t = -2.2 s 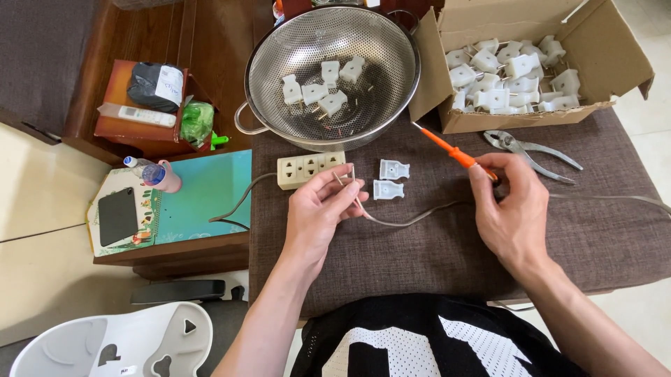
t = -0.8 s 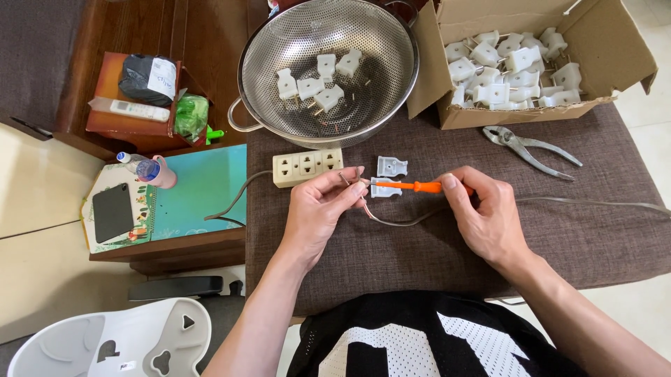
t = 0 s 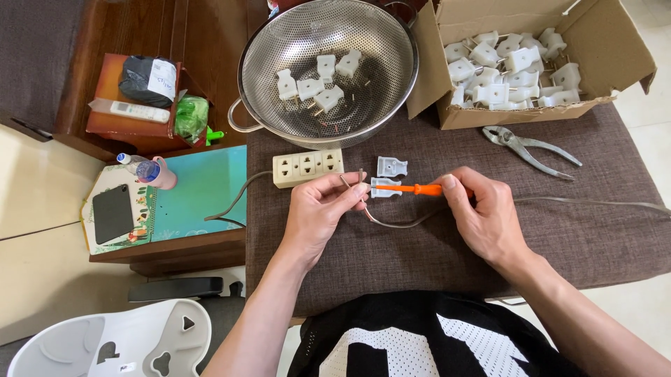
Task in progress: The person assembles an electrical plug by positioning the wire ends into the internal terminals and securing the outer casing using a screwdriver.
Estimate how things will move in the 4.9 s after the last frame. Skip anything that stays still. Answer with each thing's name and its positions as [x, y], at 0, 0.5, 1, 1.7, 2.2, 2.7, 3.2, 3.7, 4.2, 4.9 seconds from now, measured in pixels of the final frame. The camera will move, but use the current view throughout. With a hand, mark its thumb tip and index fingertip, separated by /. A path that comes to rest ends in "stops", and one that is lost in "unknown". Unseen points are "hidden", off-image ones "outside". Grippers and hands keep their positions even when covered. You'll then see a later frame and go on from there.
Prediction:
left hand: [365, 187]/[363, 176] [362, 183]/[363, 177] [363, 182]/[363, 176] [363, 184]/[363, 178] [363, 183]/[363, 178] [363, 183]/[364, 179] [362, 183]/[363, 179] [361, 183]/[360, 176] [355, 182]/[350, 160] [365, 185]/[360, 168]
right hand: [448, 178]/[434, 187] [442, 182]/[431, 190] [428, 191]/[427, 179] [446, 177]/[431, 172] [432, 188]/[433, 170] [438, 184]/[435, 171] [438, 182]/[433, 177] [444, 178]/[432, 182] [442, 177]/[431, 186] [445, 175]/[432, 179]

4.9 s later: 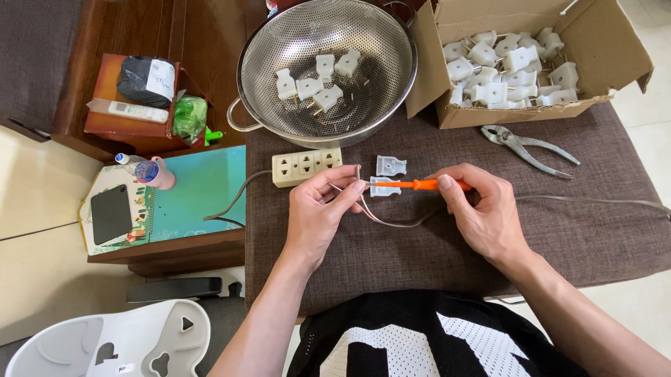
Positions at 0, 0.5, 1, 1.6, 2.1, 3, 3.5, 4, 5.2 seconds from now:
left hand: [363, 185]/[358, 168] [367, 187]/[363, 173] [364, 183]/[359, 169] [366, 184]/[367, 179] stops
right hand: [443, 175]/[430, 179] [441, 179]/[431, 183] [445, 177]/[435, 181] [443, 179]/[434, 179] [439, 181]/[431, 179] [445, 180]/[443, 180] [442, 182]/[443, 179] [442, 180]/[437, 180] [432, 183]/[426, 182]

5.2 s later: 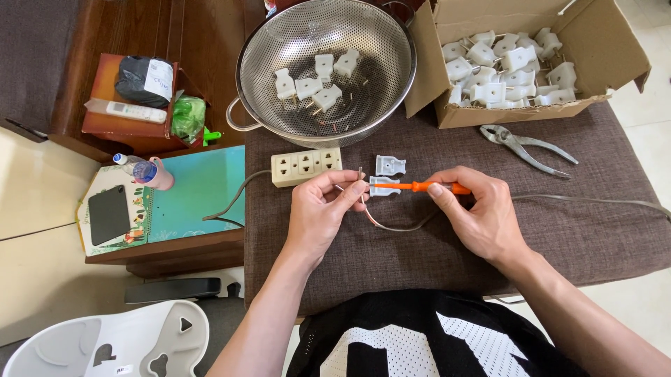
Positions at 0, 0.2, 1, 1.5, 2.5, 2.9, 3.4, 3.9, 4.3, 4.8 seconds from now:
orange screwdriver: [417, 186] [417, 186] [420, 181] [416, 184] [417, 184] [419, 184] [418, 187] [423, 181] [424, 179] [430, 171]
left hand: [364, 185]/[361, 177] [364, 184]/[361, 175] [358, 179]/[354, 171] [362, 186]/[359, 173] [364, 185]/[364, 174] [364, 185]/[364, 175] [364, 187]/[364, 177] [367, 186]/[364, 173] [367, 187]/[364, 166] [369, 199]/[363, 161]
right hand: [431, 182]/[425, 182] [431, 182]/[426, 181] [436, 180]/[427, 182] [430, 182]/[422, 176] [430, 182]/[422, 177] [429, 189]/[430, 174] [430, 185]/[425, 180] [442, 179]/[435, 183] [442, 177]/[434, 180] [446, 173]/[438, 173]

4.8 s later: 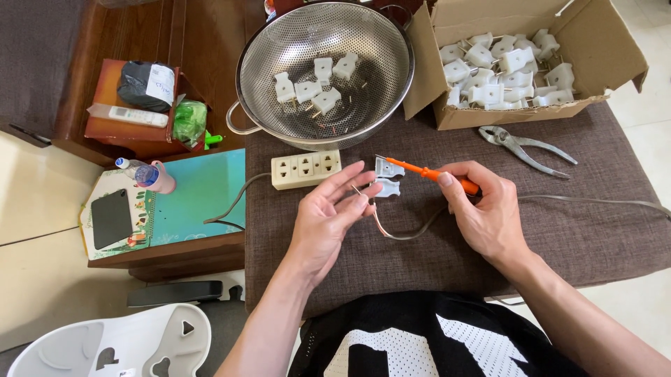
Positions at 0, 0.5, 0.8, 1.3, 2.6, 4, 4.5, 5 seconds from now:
orange screwdriver: [428, 173] [427, 173] [423, 172] [411, 186] [413, 189] [418, 188] stops
left hand: [367, 201]/[361, 163] [374, 195]/[374, 171] [357, 190]/[357, 167] [352, 181]/[354, 166] [355, 184]/[356, 167] [360, 184]/[360, 172] stops
right hand: [443, 175]/[436, 175] [442, 174]/[435, 173] [442, 173]/[431, 175] [426, 183]/[419, 181] [431, 179]/[423, 184] [441, 176]/[433, 173] [437, 180]/[438, 166] [444, 175]/[435, 173]

